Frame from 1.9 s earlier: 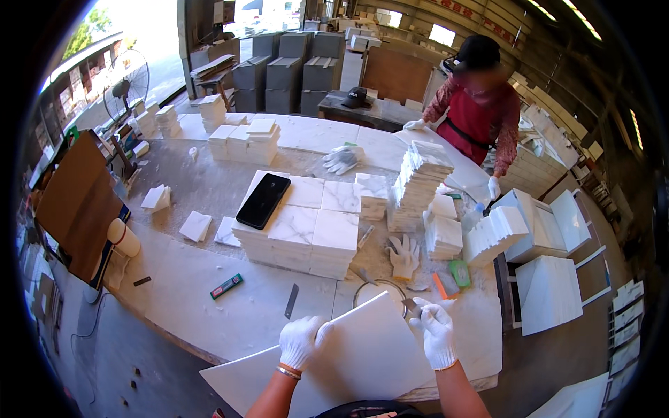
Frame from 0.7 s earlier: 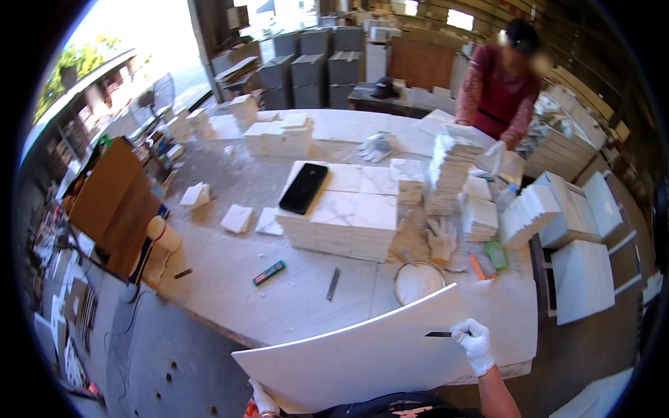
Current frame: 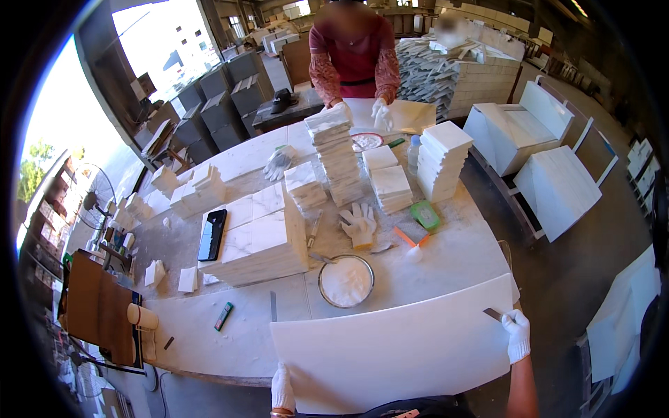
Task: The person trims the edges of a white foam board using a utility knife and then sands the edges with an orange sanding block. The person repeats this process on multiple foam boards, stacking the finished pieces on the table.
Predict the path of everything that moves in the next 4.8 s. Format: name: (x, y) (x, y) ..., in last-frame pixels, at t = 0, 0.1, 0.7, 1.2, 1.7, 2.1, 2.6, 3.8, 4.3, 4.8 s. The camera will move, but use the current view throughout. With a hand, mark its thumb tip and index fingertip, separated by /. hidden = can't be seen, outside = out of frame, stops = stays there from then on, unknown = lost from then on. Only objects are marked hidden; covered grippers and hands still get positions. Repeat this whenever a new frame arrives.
large white rectangular slab: (397, 353) (403, 357) (405, 356) (402, 355) (409, 353) (418, 350) (405, 357) (391, 346) (393, 348) (448, 331)
thin metal scraper blade: (493, 315) (498, 322) (491, 325) (490, 324) (492, 323) (495, 324) (494, 324) (469, 337) (452, 349) (494, 313)
metal bowl of white powder: (346, 281) (346, 281) (346, 281) (346, 281) (347, 280) (346, 247) (340, 243) stops
left hand: (279, 363)/(290, 363) (290, 359)/(298, 363) (303, 367)/(297, 364) (299, 327)/(302, 329) (330, 291)/(331, 292) (334, 260)/(330, 259) (307, 300)/(301, 290) (347, 340)/(334, 317) (321, 362)/(298, 354) (368, 375)/(346, 371)
right hand: (503, 316)/(504, 323) (507, 324)/(507, 331) (502, 326)/(503, 334) (500, 326)/(500, 332) (500, 325)/(500, 330) (504, 325)/(504, 331) (503, 326)/(504, 333) (479, 339)/(476, 342) (463, 350)/(460, 350) (502, 315)/(499, 318)

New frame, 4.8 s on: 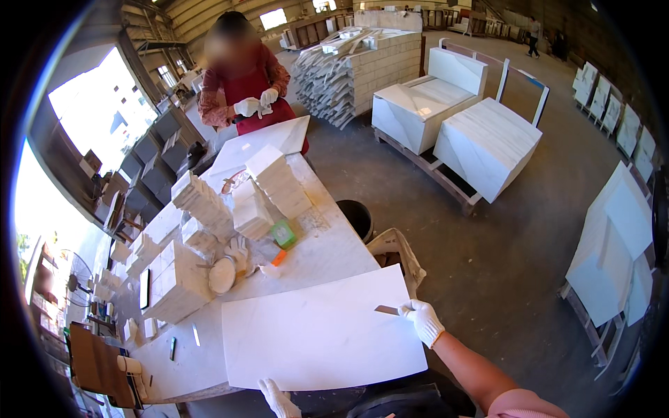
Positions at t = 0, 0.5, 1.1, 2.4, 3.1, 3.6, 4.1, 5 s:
thin metal scraper blade: (387, 309) (403, 266) (383, 270) (387, 273) (386, 268) (388, 271) (394, 282) (382, 268)
left hand: (265, 380)/(259, 379) (289, 343)/(270, 337) (310, 301)/(286, 302) unknown
right hand: (397, 310)/(397, 312) (415, 260)/(416, 263) (394, 262)/(388, 263) (402, 257)/(387, 264) (408, 261)/(389, 260) (410, 257)/(392, 261) (415, 273)/(399, 271) (403, 258)/(387, 260)

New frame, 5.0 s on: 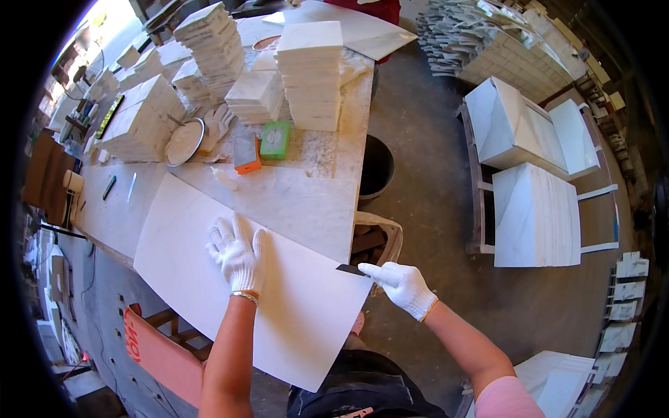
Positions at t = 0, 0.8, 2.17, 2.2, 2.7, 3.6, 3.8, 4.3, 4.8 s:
large white rectangular slab: (247, 280) (247, 280) (247, 280) (247, 280) (247, 280) (246, 283) (244, 285) (228, 279) (225, 279)
thin metal scraper blade: (350, 270) (349, 275) (332, 310) (335, 307) (326, 338) (323, 328) (322, 335) (310, 333) (301, 331)
left hand: (258, 233)/(232, 218) (256, 233)/(232, 218) (256, 233)/(231, 218) (255, 233)/(231, 218) (256, 232)/(231, 216) (253, 233)/(229, 215) (257, 237)/(232, 219) (234, 263)/(210, 246) (224, 257)/(200, 241)
right hand: (380, 278)/(362, 267) (375, 289)/(360, 273) (361, 315)/(346, 302) (363, 316)/(348, 302) (357, 338)/(334, 331) (339, 332)/(335, 330) (337, 336)/(335, 335) (325, 331)/(325, 330) (316, 326)/(317, 327)

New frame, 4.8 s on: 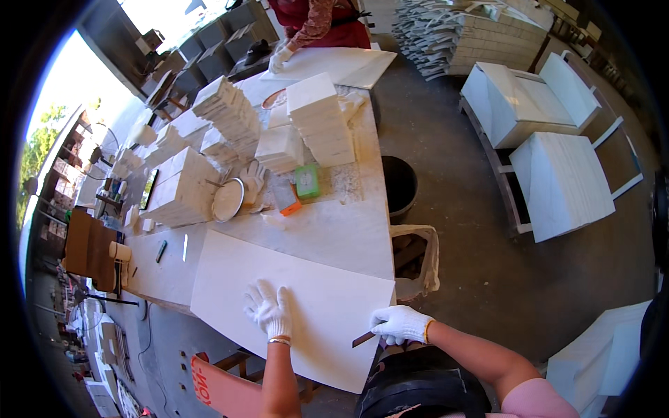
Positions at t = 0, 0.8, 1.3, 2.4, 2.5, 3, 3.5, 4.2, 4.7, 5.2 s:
thin metal scraper blade: (363, 339) (388, 280) (382, 296) (382, 277) stops
left hand: (283, 290)/(258, 282) (318, 270)/(294, 257) stops
right hand: (375, 330)/(376, 332) (406, 287)/(406, 282) (396, 304)/(397, 300) (398, 284)/(397, 277) (399, 286)/(397, 280) (403, 286)/(397, 282) (404, 287)/(397, 280) (402, 286)/(395, 281) (404, 283)/(393, 272) (406, 286)/(389, 276)

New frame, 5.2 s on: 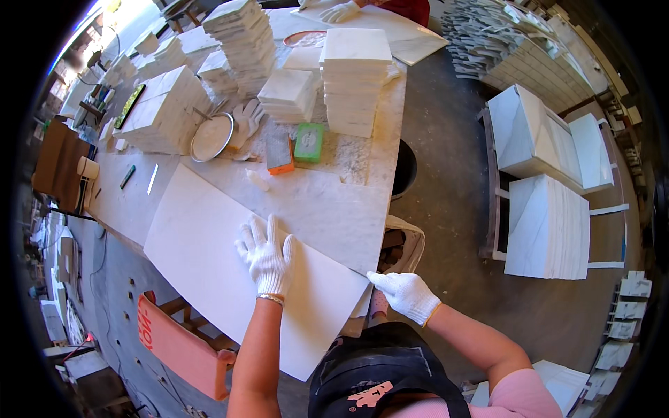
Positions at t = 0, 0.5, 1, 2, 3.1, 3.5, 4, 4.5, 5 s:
thin metal scraper blade: (359, 273) (351, 270) (374, 268) (371, 281) stops
left hand: (289, 239)/(270, 218) (284, 237)/(267, 216) (284, 238)/(268, 218) (297, 237)/(269, 221) (311, 262)/(280, 253) unknown
right hand: (384, 288)/(370, 273) (376, 284)/(364, 269) (393, 273)/(392, 269) (389, 257)/(376, 265) (386, 270)/(381, 262) stops

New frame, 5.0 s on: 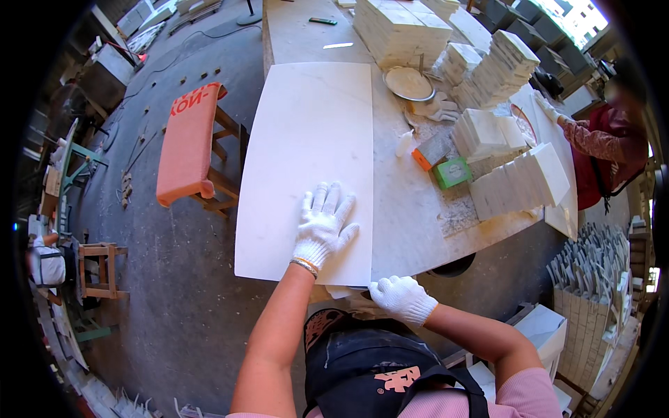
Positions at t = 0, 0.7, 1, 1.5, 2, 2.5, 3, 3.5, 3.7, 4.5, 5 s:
thin metal scraper blade: (360, 288) (387, 290) (387, 282) (375, 271) (363, 265) (375, 261) (377, 266) (366, 269) (348, 272) (315, 278) (277, 263)
left hand: (356, 227)/(350, 196) (353, 227)/(347, 197) (352, 226)/(348, 196) (339, 280)/(349, 248) (318, 291)/(328, 255) (318, 295)/(330, 253) (299, 292)/(326, 261) (294, 292)/(323, 261) (295, 292)/(324, 260) (281, 264)/(304, 252) (285, 209)/(303, 237)
right hand: (377, 299)/(383, 293) (402, 295)/(404, 290) (389, 297)/(391, 294) (374, 288)/(384, 270) (368, 284)/(370, 265) (384, 283)/(381, 260) (380, 291)/(382, 268) (367, 295)/(372, 272) (355, 298)/(358, 275) (294, 296)/(321, 285) (261, 285)/(296, 270)

